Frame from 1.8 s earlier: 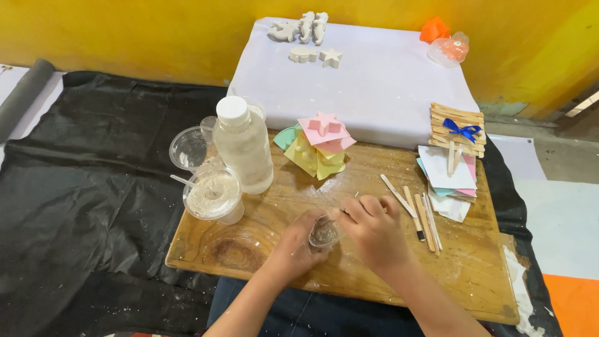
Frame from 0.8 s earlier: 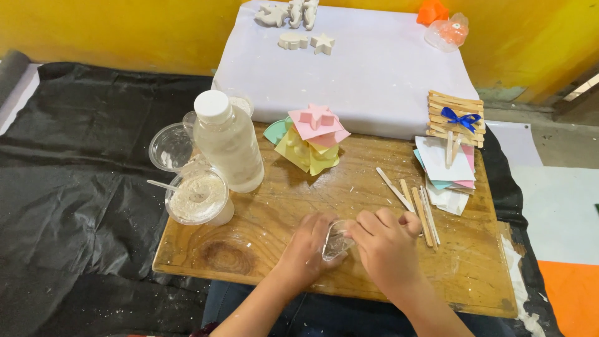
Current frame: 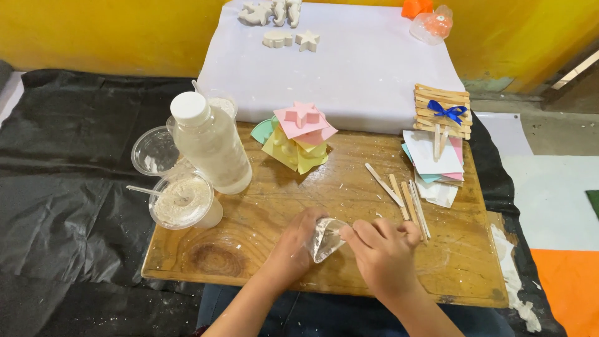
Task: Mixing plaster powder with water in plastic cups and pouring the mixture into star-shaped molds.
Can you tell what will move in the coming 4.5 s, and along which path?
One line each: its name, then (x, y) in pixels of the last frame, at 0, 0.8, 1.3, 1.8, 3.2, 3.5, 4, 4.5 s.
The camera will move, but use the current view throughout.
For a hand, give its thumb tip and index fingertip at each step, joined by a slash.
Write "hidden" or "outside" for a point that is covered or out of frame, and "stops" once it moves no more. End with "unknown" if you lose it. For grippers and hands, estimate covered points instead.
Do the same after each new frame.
small clear plastic mixing cup: (327, 239) (313, 238) (315, 238) (315, 238) (104, 266) (72, 153) (145, 148) (157, 149)
wooden stick whisk with black tape: (334, 233) (311, 242) (323, 234) (309, 248) (346, 215) (338, 217) stops
left hand: (333, 243)/(327, 217) (320, 239)/(312, 213) (327, 238)/(315, 214) (324, 242)/(314, 216) (174, 269)/(125, 228) (98, 173)/(72, 131) (103, 146)/(135, 133) (121, 143)/(146, 131)
right hand: (353, 223)/(347, 235) (324, 242)/(323, 252) (326, 234)/(333, 232) (313, 247)/(331, 266) (363, 218)/(363, 214) (354, 219)/(353, 216) stops

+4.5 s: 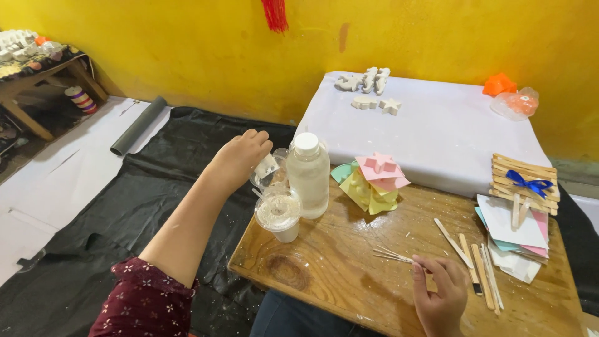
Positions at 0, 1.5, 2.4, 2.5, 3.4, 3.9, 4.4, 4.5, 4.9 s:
small clear plastic mixing cup: (265, 169) (350, 256) (361, 262) stops
wooden stick whisk with black tape: (402, 258) (402, 257) (372, 252) stops
clear plastic cup of plaster powder: (279, 215) (279, 215) (279, 215) (279, 215) (321, 250) stops
clear plastic spoon: (259, 195) (259, 195) (259, 195) (259, 195) hidden hidden (346, 228) stops
left hand: (241, 161)/(260, 155) (354, 272)/(346, 243) (299, 240)/(242, 232) (299, 228)/(248, 208) (346, 262)/(316, 224) (347, 261)/(320, 226) (349, 262)/(322, 226) (349, 264)/(320, 226) (345, 267)/(317, 227)
right hand: (415, 264)/(415, 260) (431, 266)/(424, 258) (392, 254)/(400, 227) (397, 252)/(405, 226) (310, 238)/(306, 231) (324, 225)/(326, 232) (348, 206)/(344, 222) (356, 204)/(349, 220) (379, 214)/(363, 220)

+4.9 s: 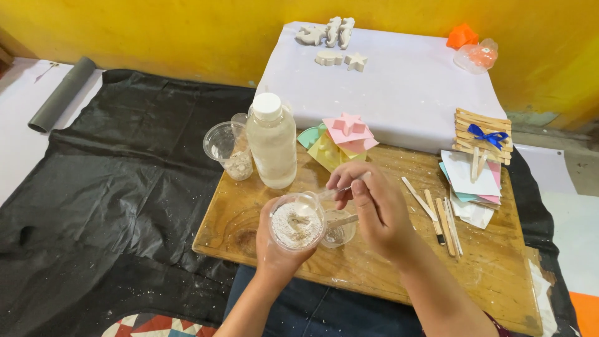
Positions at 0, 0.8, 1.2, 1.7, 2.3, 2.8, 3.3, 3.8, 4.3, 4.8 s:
clear plastic spoon: (324, 197) (329, 214) (325, 215) (330, 215) (357, 215) (346, 233) (328, 213) (314, 218) (321, 212) (322, 212)
left hand: (320, 237)/(288, 198) (321, 238)/(286, 199) (322, 239)/(289, 201) (324, 239)/(290, 202) (315, 232)/(275, 198) (314, 234)/(273, 197) (319, 233)/(283, 198) stops
right hand: (357, 182)/(339, 189) (361, 207)/(347, 211) (366, 212)/(350, 216) (376, 212)/(363, 212) (407, 215)/(396, 215) (371, 244)/(359, 246) (374, 229)/(360, 229) (350, 224)/(338, 226) (359, 209)/(344, 213) (363, 206)/(349, 210)

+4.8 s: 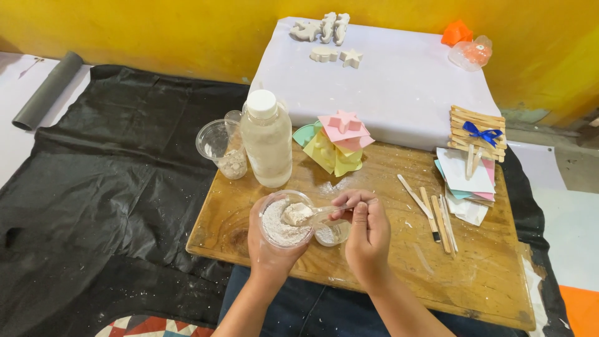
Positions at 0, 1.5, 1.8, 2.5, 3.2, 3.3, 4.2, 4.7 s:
clear plastic cup of plaster powder: (286, 222) (284, 220) (288, 222) (291, 218) (290, 220) (291, 220) (244, 205) (239, 196)
clear plastic spoon: (318, 211) (351, 212) (315, 220) (321, 214) (323, 222) (324, 221) (339, 233) (264, 183)
left hand: (316, 231)/(281, 197) (310, 233)/(270, 196) (314, 234)/(275, 197) (319, 226)/(287, 193) (316, 231)/(281, 194) (316, 232)/(280, 194) (272, 210)/(228, 184) (272, 200)/(222, 175)
right hand: (361, 205)/(346, 209) (401, 230)/(386, 228) (356, 232)/(341, 232) (362, 209)/(349, 210) (369, 226)/(358, 225) (373, 224)/(361, 223) (373, 250)/(357, 253) (297, 172)/(283, 177)

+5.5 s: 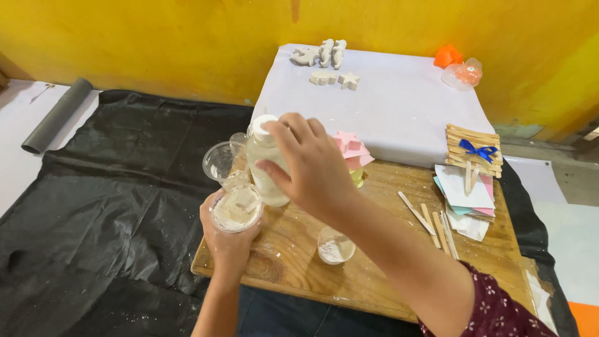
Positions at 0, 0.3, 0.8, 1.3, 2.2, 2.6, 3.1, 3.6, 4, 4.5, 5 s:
clear plastic water bottle: (268, 164) (271, 165) (284, 167) (307, 151) (265, 335) (269, 328) (269, 291) (276, 265) (280, 264) stops
white bottle cap: (265, 125) (264, 126) (287, 126) (314, 100) (268, 332) (270, 322) (269, 278) (274, 246) (278, 244) (280, 251) (280, 256)
left hand: (263, 220)/(223, 195) (264, 218)/(220, 193) (259, 218)/(217, 192) (253, 234)/(189, 225) outside/(255, 293) outside/(256, 290) (301, 309)/(248, 249) (302, 285)/(258, 227) (304, 284)/(260, 226) (302, 288)/(264, 223) (299, 296)/(267, 227)
right hand: (261, 163)/(265, 129) (258, 142)/(272, 125) (277, 138)/(294, 126) (298, 115)/(325, 101) outside/(274, 318) outside/(275, 313) (248, 312)/(280, 272) (257, 277)/(284, 250) (260, 277)/(286, 251) (269, 290)/(245, 258) (301, 237)/(276, 261)

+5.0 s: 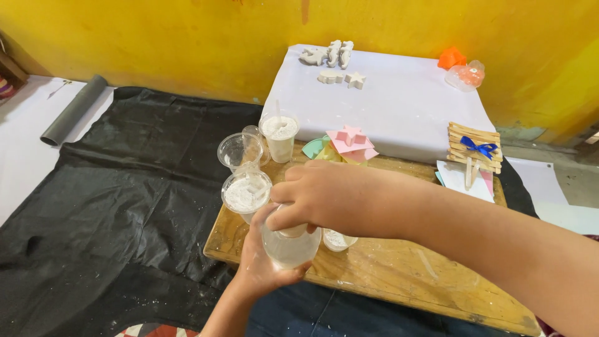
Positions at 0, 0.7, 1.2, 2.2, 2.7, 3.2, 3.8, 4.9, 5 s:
clear plastic water bottle: (291, 240) (289, 239) (289, 237) (289, 238) (289, 247) (303, 274) (304, 275) (307, 269) (306, 269)
white bottle cap: (291, 225) (287, 221) (365, 190) (398, 252) stops
left hand: (307, 264)/(278, 204) (309, 261)/(274, 202) (308, 263)/(274, 203) (311, 265)/(273, 206) (315, 273)/(276, 213) (326, 303)/(291, 238) (327, 288)/(307, 232) (330, 282)/(313, 229) (329, 282)/(312, 229)
right hand: (310, 209)/(288, 228) (298, 245)/(281, 218) (360, 212)/(357, 174) (343, 281)/(353, 246) (286, 282)/(312, 231) (293, 322)/(320, 256) (294, 300)/(309, 263) (291, 289)/(308, 254) (291, 290)/(306, 255)

